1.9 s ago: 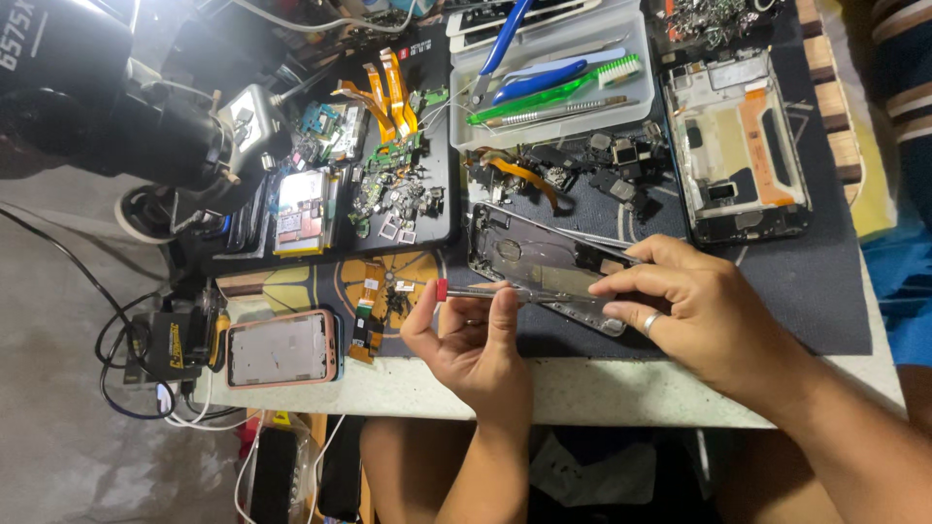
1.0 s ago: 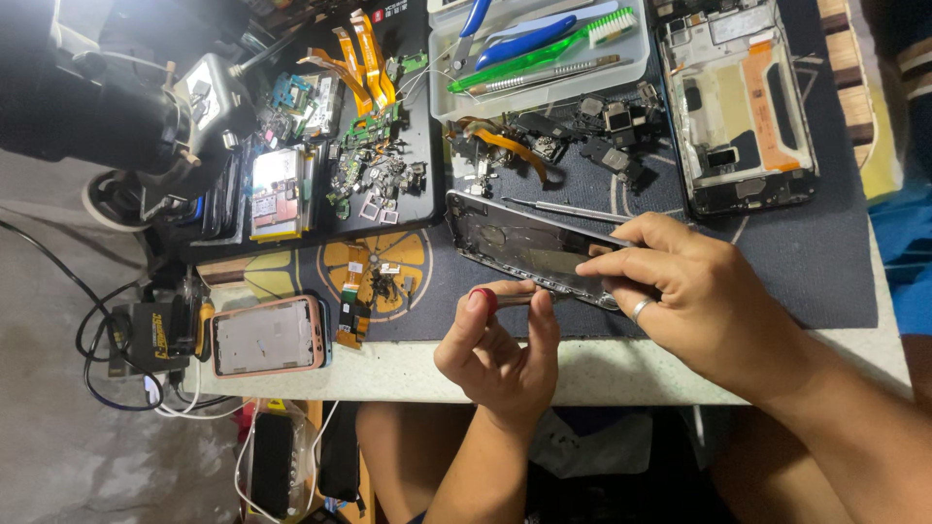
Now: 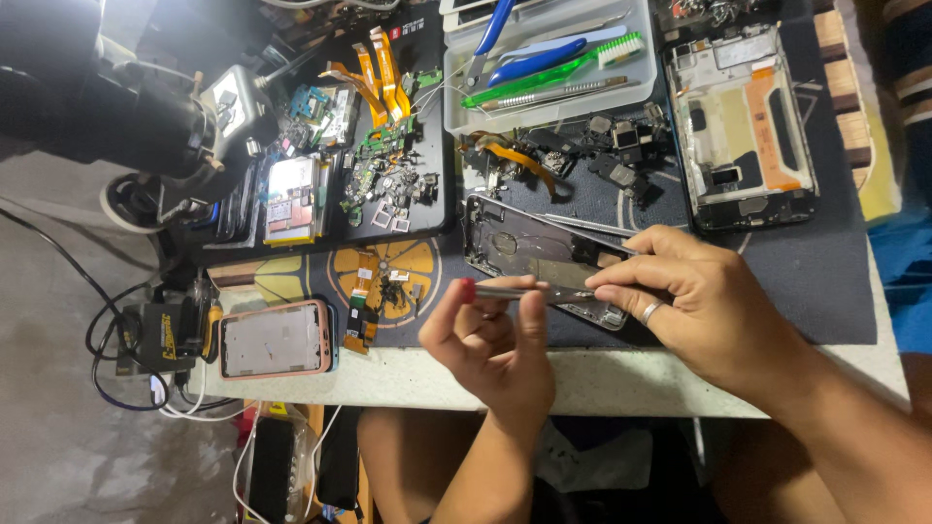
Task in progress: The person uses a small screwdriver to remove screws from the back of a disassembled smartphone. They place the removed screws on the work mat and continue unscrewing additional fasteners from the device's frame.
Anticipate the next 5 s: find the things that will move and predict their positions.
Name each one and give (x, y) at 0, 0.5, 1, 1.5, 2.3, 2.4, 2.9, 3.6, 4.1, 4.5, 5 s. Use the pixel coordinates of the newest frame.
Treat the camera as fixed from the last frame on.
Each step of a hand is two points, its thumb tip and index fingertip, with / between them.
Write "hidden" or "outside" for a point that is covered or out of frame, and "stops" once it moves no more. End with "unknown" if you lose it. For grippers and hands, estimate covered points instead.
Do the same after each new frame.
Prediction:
small screwdriver with red cap: (518, 293) (452, 306) (460, 341) (503, 353) (480, 347) (466, 347) (458, 343) (480, 350) (488, 357) (523, 361) (524, 363)
gray smartphone back housing: (553, 263) (548, 273) (545, 279) (544, 279) (549, 279) (549, 278) (562, 310) (560, 312) stops
left hand: (534, 300)/(463, 284) (468, 307)/(401, 288) (479, 344)/(415, 350) (530, 353)/(474, 365) (499, 353)/(433, 362) (485, 353)/(419, 361) (472, 351)/(405, 353) (500, 357)/(435, 351) (508, 362)/(440, 358) (550, 362)/(506, 351) (546, 367)/(491, 350)
right hand: (605, 299)/(594, 280) (603, 317)/(599, 292) (585, 345)/(582, 325) (581, 343)/(576, 323) (627, 335)/(584, 314) (619, 339)/(582, 316) (620, 378)/(587, 357) (617, 375)/(581, 344) (619, 369)/(584, 340) (611, 359)/(586, 329) (621, 368)/(586, 334)

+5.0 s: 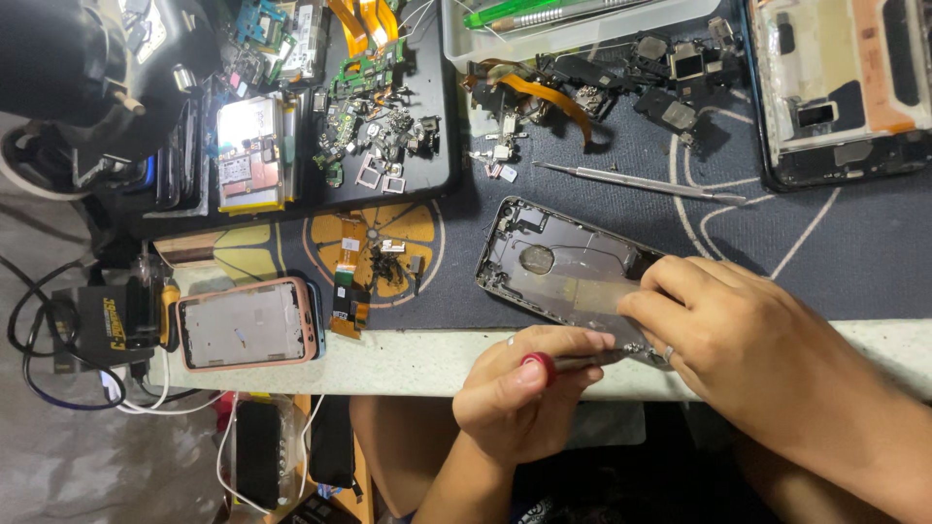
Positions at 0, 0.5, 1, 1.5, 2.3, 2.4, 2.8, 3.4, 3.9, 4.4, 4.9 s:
small screwdriver with red cap: (578, 361) (525, 325) (512, 311) (503, 310) (492, 306) (492, 307) (491, 308) (465, 317) (437, 320) (516, 359) (531, 360)
gray smartphone back housing: (587, 287) (590, 289) (586, 290) (586, 290) (586, 290) (586, 290) (586, 290) (586, 290) (612, 278) (599, 286) (597, 279)
left hand: (597, 358)/(546, 352) (535, 333)/(459, 331) (508, 318)/(430, 299) (498, 318)/(419, 304) (496, 311)/(432, 286) (497, 312)/(433, 287) (495, 313)/(431, 288) (468, 323)/(394, 312) (448, 328)/(361, 334) (534, 352)/(470, 384) (540, 361)/(476, 388)
right hand: (673, 350)/(634, 311) (650, 325)/(647, 301) (637, 309)/(630, 279) (614, 311)/(618, 272) (484, 136)/(459, 93) (475, 136)/(455, 103) (485, 130)/(472, 96) (585, 181)/(566, 143) (658, 366)/(676, 241) (656, 355)/(645, 241) (649, 357)/(651, 225)

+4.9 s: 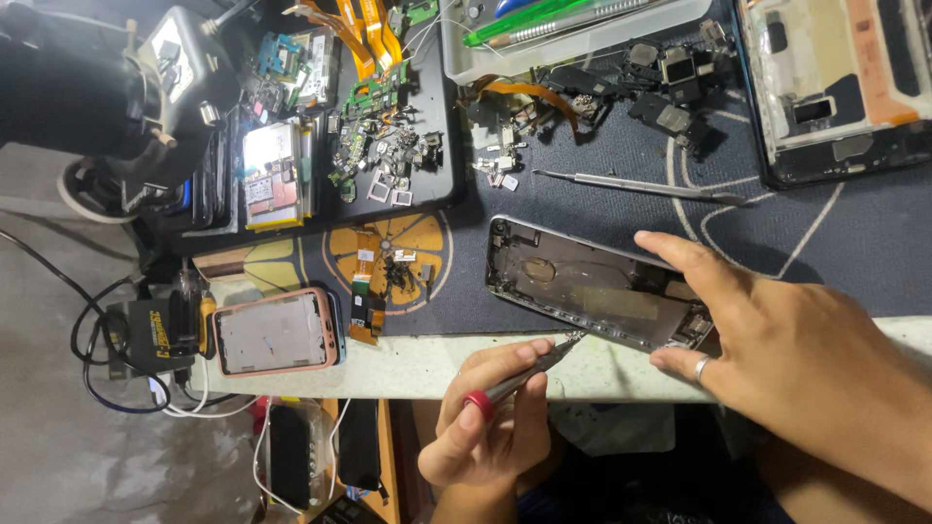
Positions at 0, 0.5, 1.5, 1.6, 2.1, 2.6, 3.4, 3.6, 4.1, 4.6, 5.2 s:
small screwdriver with red cap: (524, 374) (535, 379) (506, 374) (501, 380) (480, 373) (474, 373) (420, 340) (436, 348) (449, 347) (455, 346) (444, 336)
gray smartphone back housing: (603, 288) (598, 292) (603, 295) (602, 294) (606, 293) (609, 294) (620, 300) (620, 295) (624, 292) (629, 292) (632, 271)
left hand: (538, 374)/(466, 403) (549, 370)/(489, 405) (525, 365)/(460, 401) (520, 370)/(457, 403) (498, 368)/(433, 410) (495, 371)/(428, 406) (441, 345)/(363, 365) (457, 347)/(374, 366) (477, 342)/(396, 361) (481, 346)/(400, 359) (471, 327)/(394, 346)
right hand: (656, 366)/(655, 232) (651, 366)/(647, 228) (652, 366)/(650, 226) (653, 366)/(649, 226) (651, 365)/(646, 227) (656, 366)/(651, 229) (663, 348)/(661, 242) (595, 378)/(567, 319) (631, 375)/(562, 325) (631, 361)/(558, 324) (610, 363)/(568, 306)

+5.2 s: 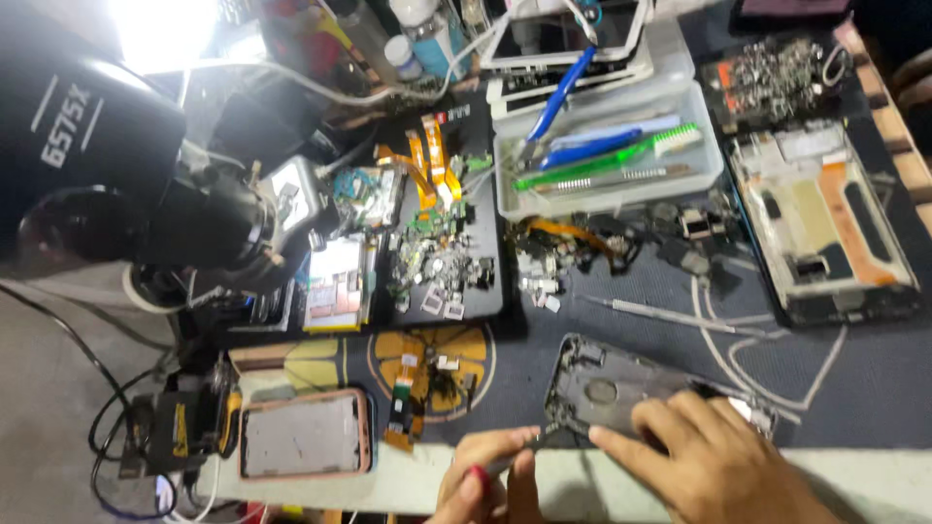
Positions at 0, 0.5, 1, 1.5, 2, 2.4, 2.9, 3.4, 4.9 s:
small screwdriver with red cap: (505, 458) (511, 455) (518, 452) (524, 458) (527, 455) (530, 463) (555, 487) (527, 480) (535, 504)
gray smartphone back housing: (660, 400) (649, 406) (662, 407) (684, 410) (671, 412) (674, 429) (673, 430) (672, 441) (676, 463)
left hand: (525, 450)/(466, 468) (522, 453)/(466, 479) (533, 453)/(475, 467) (543, 457)/(481, 472) (546, 455)/(490, 466) (547, 462)/(491, 471) (569, 487)/(541, 501) (551, 480)/(488, 489) (554, 494)/(502, 511)
right hand: (648, 492)/(605, 432) (662, 482)/(599, 436) (662, 481)/(622, 433) (680, 483)/(638, 436) (674, 491)/(639, 440) (713, 448)/(709, 384) (707, 431)/(707, 378) (710, 447)/(709, 392) (701, 470)/(714, 420)

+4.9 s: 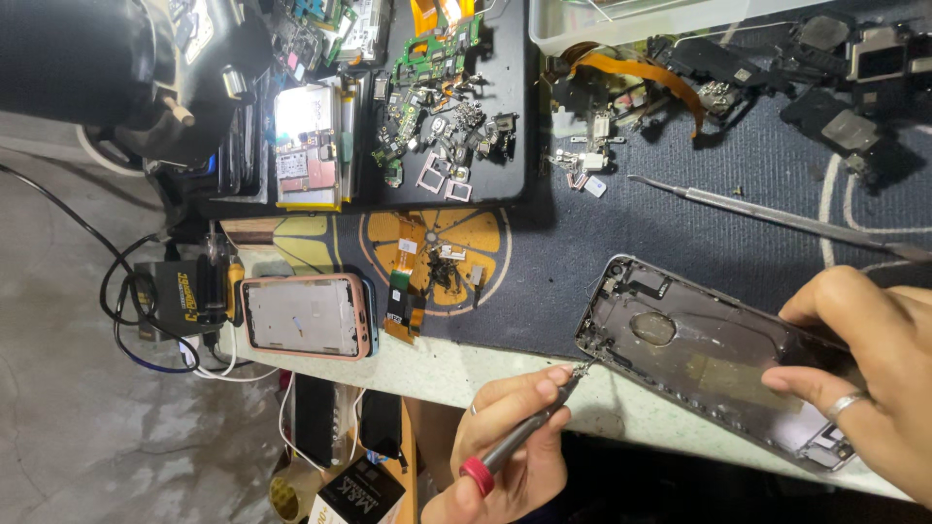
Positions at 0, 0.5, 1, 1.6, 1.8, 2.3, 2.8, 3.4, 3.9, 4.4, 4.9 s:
small screwdriver with red cap: (529, 424) (549, 429) (533, 412) (529, 410) (538, 420) (542, 424) (558, 417) (535, 420) (506, 397) (524, 394) (500, 377)
gray smartphone back housing: (724, 362) (723, 358) (725, 358) (713, 391) (711, 395) (719, 393) (718, 393) (715, 367) stops
left hand: (559, 403)/(478, 444) (571, 397)/(551, 389) (563, 396)/(479, 446) (552, 387)/(478, 471) (557, 389)/(502, 442) (559, 387)/(541, 380) (558, 394)/(531, 475) (540, 377)/(517, 418) (538, 380)/(444, 436) (555, 373)/(469, 423) (535, 367)/(438, 400)
right hand: (757, 375)/(795, 320) (756, 370)/(795, 319) (755, 367)/(780, 318) (746, 411)/(719, 294) (739, 408)/(701, 289) (726, 395)/(678, 281) (717, 392)/(666, 272) (738, 383)/(705, 270) (751, 385)/(722, 276) (760, 390)/(727, 282) (765, 398)/(729, 287)

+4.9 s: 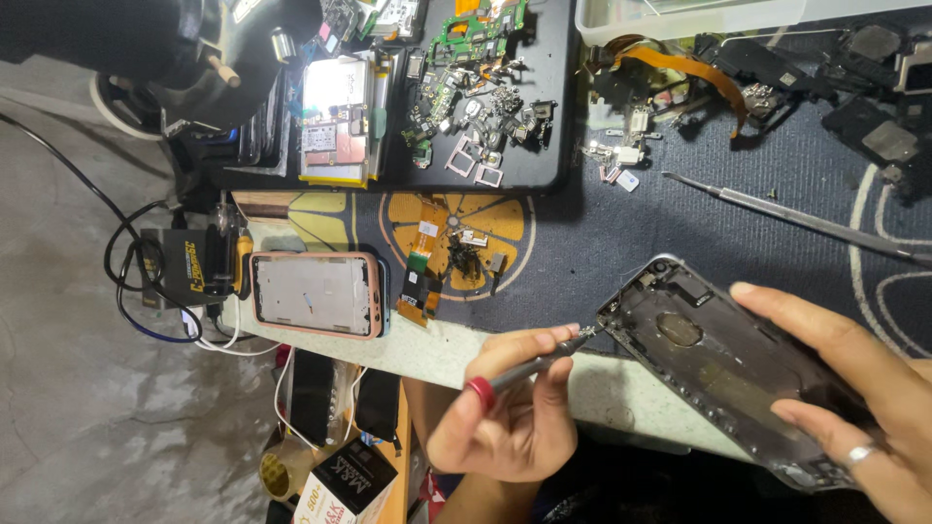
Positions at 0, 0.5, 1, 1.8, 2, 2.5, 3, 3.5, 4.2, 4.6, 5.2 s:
small screwdriver with red cap: (529, 368) (563, 293) (597, 308) (610, 293) (608, 292) (603, 281) (591, 291) (607, 288) (641, 255) (689, 254) (742, 279)
gray smartphone back housing: (740, 374) (753, 365) (756, 365) (753, 366) (753, 365) (755, 361) (754, 361) (745, 363) (799, 307) (841, 332) (838, 344)
left hand: (561, 361)/(468, 386) (593, 309)/(519, 265) (622, 315)/(572, 291) (627, 301)/(587, 270) (628, 299)/(584, 267) (620, 295)/(570, 256) (617, 301)/(552, 271) (628, 295)/(581, 265) (669, 253)/(610, 242) (719, 249)/(644, 245) (788, 285)/(753, 282)
right hand: (784, 410)/(755, 296) (800, 398)/(768, 304) (804, 401)/(766, 311) (777, 399)/(750, 306) (780, 397)/(749, 306) (780, 390)/(745, 296) (782, 394)/(745, 298) (779, 397)/(737, 303) (833, 337)/(802, 252) (898, 379)/(880, 273) (910, 387)/(875, 297)

